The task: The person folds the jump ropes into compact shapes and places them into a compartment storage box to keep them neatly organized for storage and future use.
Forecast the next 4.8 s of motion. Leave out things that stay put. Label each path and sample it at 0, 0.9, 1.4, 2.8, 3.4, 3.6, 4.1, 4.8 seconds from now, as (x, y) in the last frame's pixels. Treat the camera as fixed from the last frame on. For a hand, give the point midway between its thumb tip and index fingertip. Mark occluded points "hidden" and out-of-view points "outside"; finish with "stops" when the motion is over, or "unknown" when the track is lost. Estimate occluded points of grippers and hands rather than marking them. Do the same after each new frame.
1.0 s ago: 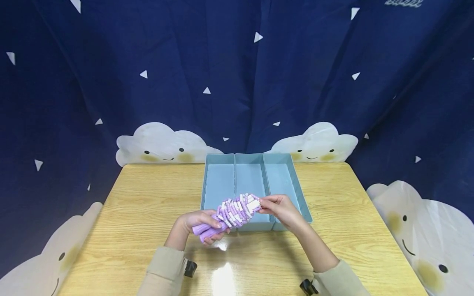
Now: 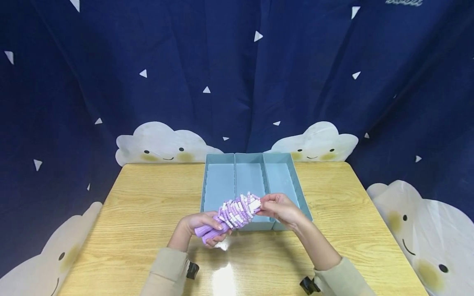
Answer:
left hand: (227, 232) (226, 232) (226, 233) (221, 239) stops
right hand: (262, 208) (261, 203) (262, 205) (257, 212) stops

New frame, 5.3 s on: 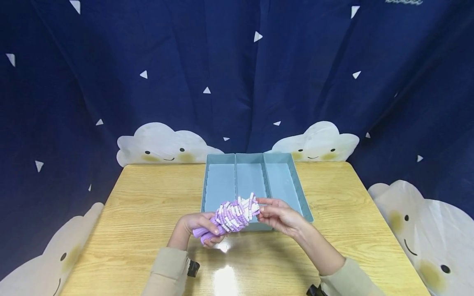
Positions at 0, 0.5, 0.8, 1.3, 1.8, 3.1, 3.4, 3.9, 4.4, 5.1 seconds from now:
right hand: (257, 207) (257, 206) (257, 205) (254, 200) (255, 197) (263, 191) (264, 190) (254, 196) (249, 203) (258, 197)

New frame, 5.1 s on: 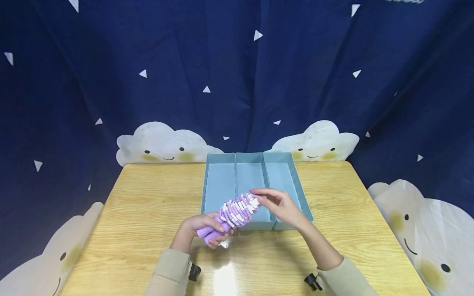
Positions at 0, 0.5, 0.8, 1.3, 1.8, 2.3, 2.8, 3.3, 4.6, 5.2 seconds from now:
purple and white beaded jump rope: (230, 215) (235, 201) (239, 192) (247, 189) (249, 187) (251, 188) (252, 189) (252, 191) hidden (254, 194)
left hand: (229, 232) (237, 217) (245, 206) (255, 200) (259, 196) stops
right hand: (258, 196) (270, 177) (276, 175) (276, 181) (273, 189) (272, 194) stops

